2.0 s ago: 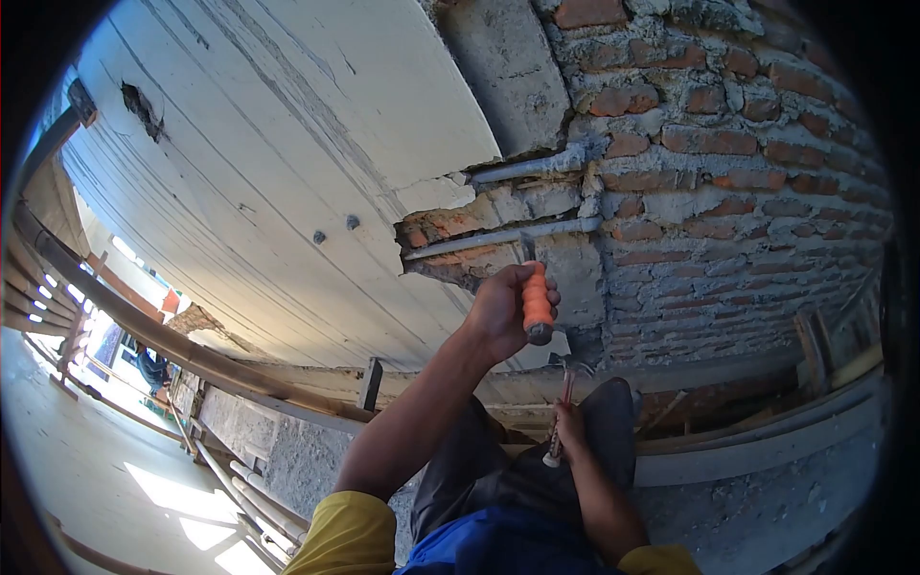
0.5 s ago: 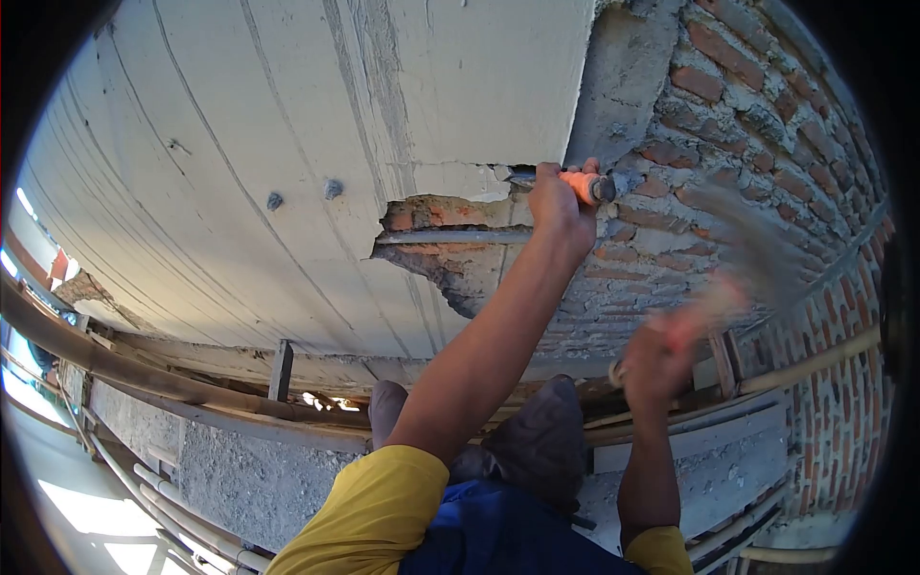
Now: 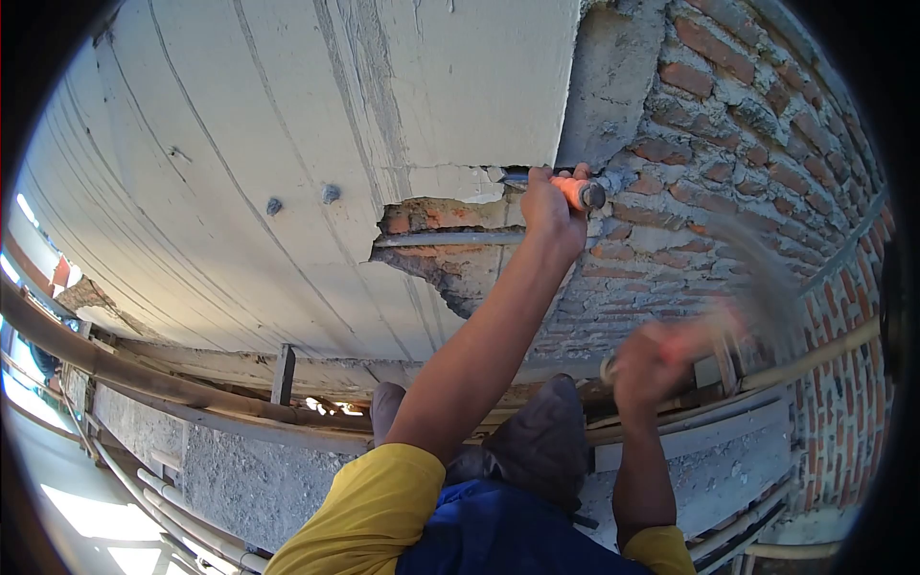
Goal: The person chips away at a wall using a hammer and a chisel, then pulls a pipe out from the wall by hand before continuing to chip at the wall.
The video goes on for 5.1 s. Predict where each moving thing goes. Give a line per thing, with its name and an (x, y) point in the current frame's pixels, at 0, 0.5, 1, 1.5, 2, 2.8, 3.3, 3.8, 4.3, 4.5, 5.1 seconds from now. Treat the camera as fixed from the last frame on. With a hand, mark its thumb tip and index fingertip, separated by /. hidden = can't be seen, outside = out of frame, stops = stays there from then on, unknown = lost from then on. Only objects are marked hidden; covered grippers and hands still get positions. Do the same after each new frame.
chisel with orange handle: (566, 188) (566, 191) (517, 255) (548, 262) (556, 213) (554, 217) (552, 117) (544, 246) (530, 195) (538, 179) (521, 288)
claw hammer with red handle: (700, 332) (655, 295) (619, 406) (645, 380) (728, 468) (606, 373) (608, 408) (617, 389) (592, 299) (621, 343) (570, 419)
left hand: (547, 168)/(557, 174) (544, 170)/(556, 177) (520, 225)/(521, 234) (541, 234)/(550, 240) (535, 184)/(547, 192) (532, 186)/(543, 194) (536, 132)/(537, 123) (529, 212)/(538, 225) (505, 174)/(522, 183) (507, 163)/(526, 163) (531, 262)/(528, 276)
right hand: (659, 335)/(661, 337) (653, 328)/(650, 338) (600, 426)/(600, 435) (628, 393)/(619, 400) (694, 420)/(678, 398) (581, 392)/(586, 383) (587, 424)/(585, 430) (593, 407)/(592, 410) (586, 323)/(591, 325) (592, 358)/(594, 363) (557, 441)/(560, 450)

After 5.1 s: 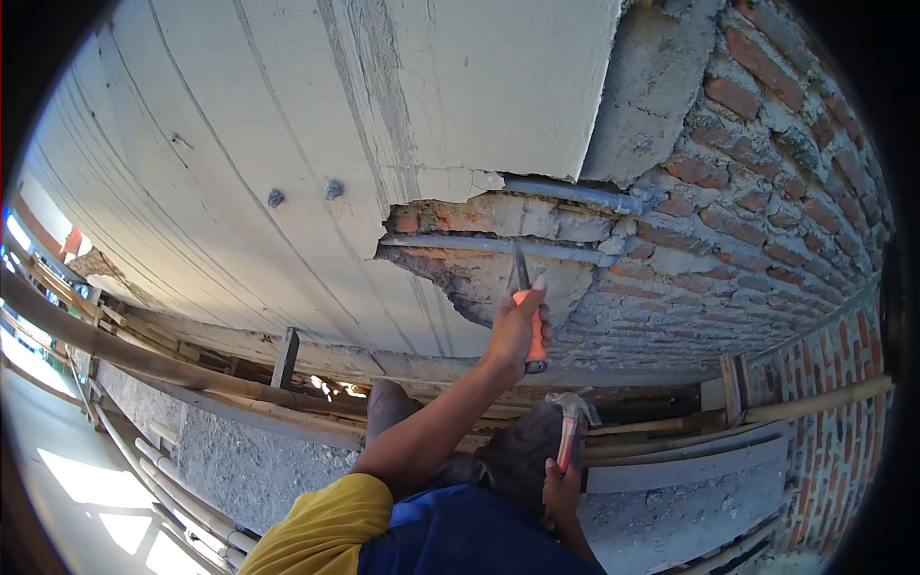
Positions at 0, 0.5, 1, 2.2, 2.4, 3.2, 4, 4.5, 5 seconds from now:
chisel with orange handle: (529, 310) (497, 222) (499, 224) (490, 229) (488, 232) (504, 235) (548, 273) (558, 231) (580, 208)
claw hammer with red handle: (566, 441) (553, 435) (554, 435) (551, 432) (551, 431) (552, 432) (553, 433) (555, 433) (612, 405)
left hand: (542, 283)/(538, 298) (495, 183)/(477, 195) (494, 189)/(475, 200) (478, 191)/(482, 192) (480, 195)/(483, 197) (498, 195)/(497, 201) (541, 241)/(549, 249) (542, 195)/(566, 205) (554, 180)/(585, 188)
right hand: (550, 463)/(552, 471) (540, 454)/(547, 464) (541, 453)/(548, 462) (539, 450)/(546, 458) (538, 450)/(546, 458) (539, 451)/(545, 460) (539, 451)/(546, 460) (540, 451)/(548, 459) (602, 420)/(590, 430)

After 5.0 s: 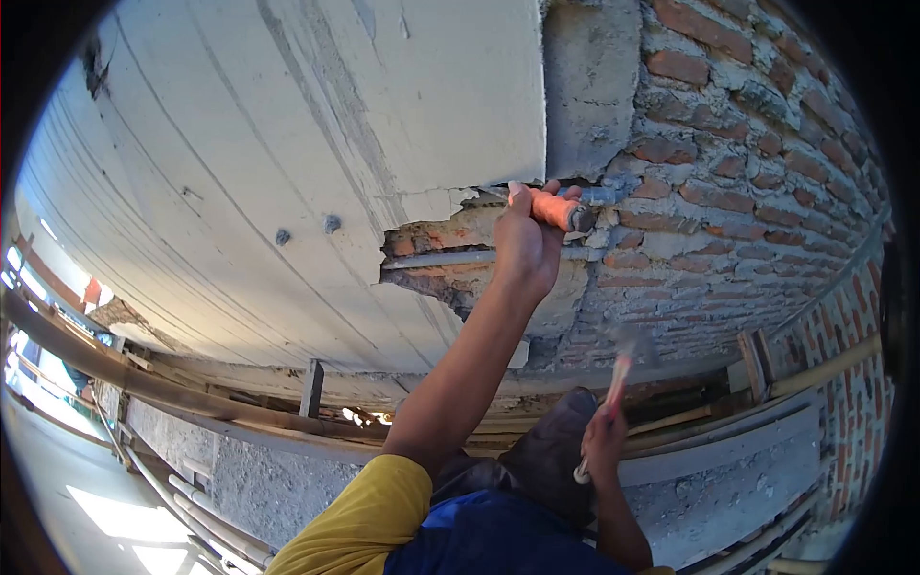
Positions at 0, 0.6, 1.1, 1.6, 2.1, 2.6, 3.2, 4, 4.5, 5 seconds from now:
chisel with orange handle: (542, 206) (541, 207) (540, 206) (546, 207) (546, 204) (561, 174) (526, 248) (539, 212) (545, 208) (525, 212)
claw hammer with red handle: (615, 392) (633, 318) (625, 315) (629, 317) (683, 422) (658, 365) (590, 409) (647, 334) (631, 350) (629, 405)
left hand: (512, 185)/(545, 186) (507, 188)/(542, 187) (508, 188)/(542, 188) (513, 188)/(543, 190) (513, 183)/(543, 188) (537, 162)/(561, 165) (513, 214)/(527, 219) (501, 187)/(529, 192) (500, 184)/(531, 187) (488, 190)/(513, 192)
right hand: (606, 408)/(597, 420) (621, 337)/(608, 357) (599, 337)/(598, 352) (605, 347)/(604, 351) (641, 381)/(639, 373) (632, 360)/(623, 374) (584, 422)/(578, 436) (618, 351)/(611, 361) (603, 365)/(601, 381) (606, 415)/(602, 427)

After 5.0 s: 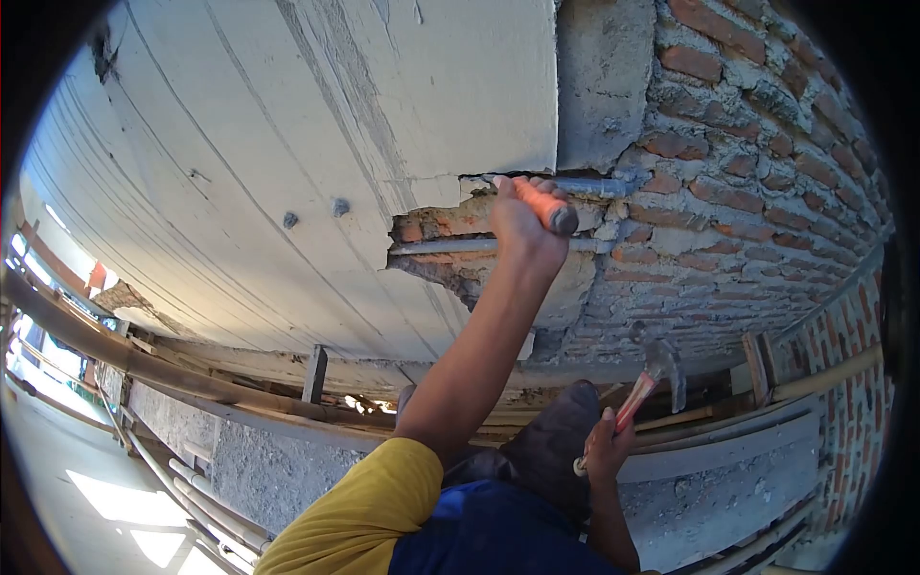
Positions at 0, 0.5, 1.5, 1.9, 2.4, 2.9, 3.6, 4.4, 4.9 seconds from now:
chisel with orange handle: (535, 200) (532, 148) (477, 281) (509, 228) (514, 218) (517, 209) (499, 274) (467, 352) (455, 303)
claw hammer with red handle: (632, 400) (620, 411) (632, 397) (661, 385) (599, 339) (645, 342) (605, 400) (588, 401) (580, 371)
left hand: (499, 177)/(523, 179) (512, 132)/(523, 124) (454, 254)/(471, 259) (481, 201)/(503, 206) (481, 195)/(505, 197) (482, 191)/(507, 191) (472, 248)/(493, 252) (454, 327)/(469, 333) (437, 283)/(451, 287)
right hand: (610, 409)/(605, 420) (597, 426)/(592, 437) (612, 409)/(603, 417) (631, 403)/(615, 406) (571, 368)/(570, 377) (602, 356)/(595, 371) (587, 414)/(588, 420) (581, 417)/(573, 427) (571, 386)/(564, 396)

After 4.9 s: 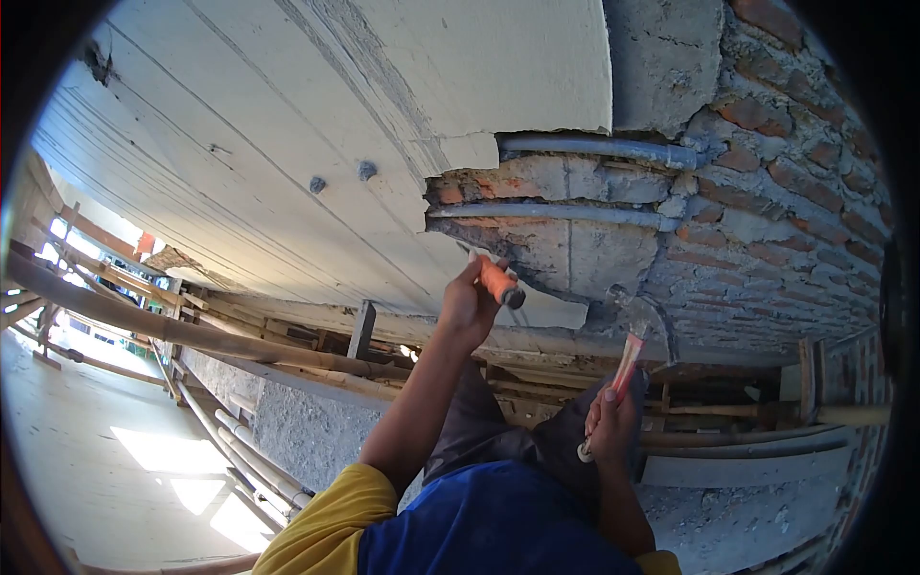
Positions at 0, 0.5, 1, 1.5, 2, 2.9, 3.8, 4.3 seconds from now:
chisel with orange handle: (493, 277) (494, 201) (495, 192) (492, 192) (493, 191) (493, 225) (491, 198) (475, 203)
claw hammer with red handle: (624, 371) (733, 348) (736, 326) (723, 310) (628, 297) (667, 371) (733, 367) (702, 316)
left hand: (472, 255)/(490, 258) (466, 187)/(489, 188) (466, 181)/(497, 182) (465, 183)/(494, 182) (469, 178)/(489, 180) (478, 208)/(498, 208) (471, 190)/(495, 185) (462, 193)/(477, 190)
right hand: (612, 388)/(603, 396) (705, 320)/(683, 314) (706, 290)/(685, 298) (699, 281)/(678, 295) (595, 313)/(596, 320) (629, 377)/(631, 388) (723, 321)/(704, 338) (667, 280)/(658, 300)

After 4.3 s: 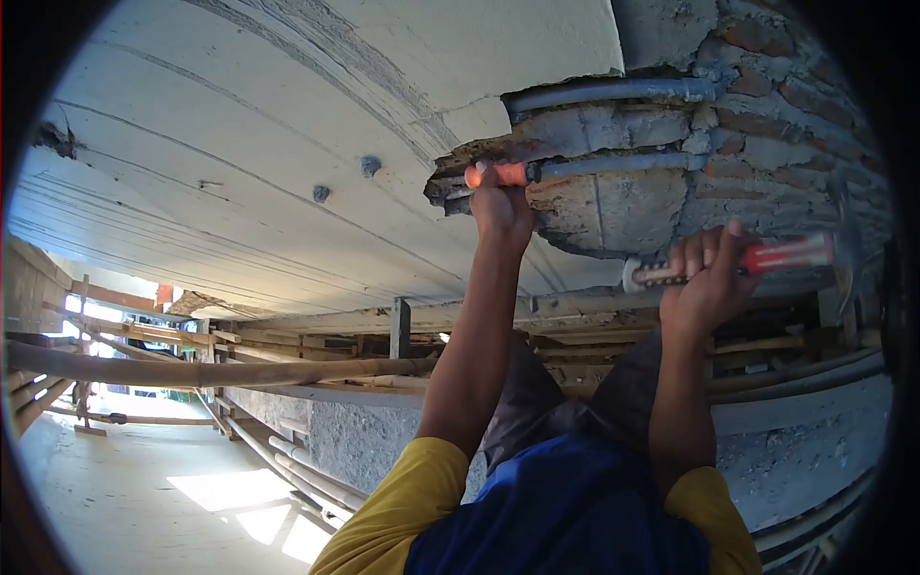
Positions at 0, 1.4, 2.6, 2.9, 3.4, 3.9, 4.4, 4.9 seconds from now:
chisel with orange handle: (493, 175) (483, 169) (459, 234) (500, 244) (491, 196) (497, 195) (472, 214) (474, 222)
claw hammer with red handle: (762, 257) (613, 238) (598, 305) (675, 298) (785, 339) (785, 280) (624, 255) (753, 296)
left hand: (477, 168)/(492, 161) (460, 167)/(480, 157) (444, 222)/(461, 219) (477, 232)/(497, 228) (480, 188)/(491, 179) (479, 186)/(496, 176) (457, 205)/(471, 204) (453, 211)/(474, 211)
right hand: (721, 223)/(714, 246) (595, 261)/(606, 267) (578, 344)/(591, 346) (638, 327)/(651, 333) (751, 285)/(749, 303) (733, 245)/(736, 258) (598, 296)/(605, 290) (706, 291)/(715, 304)

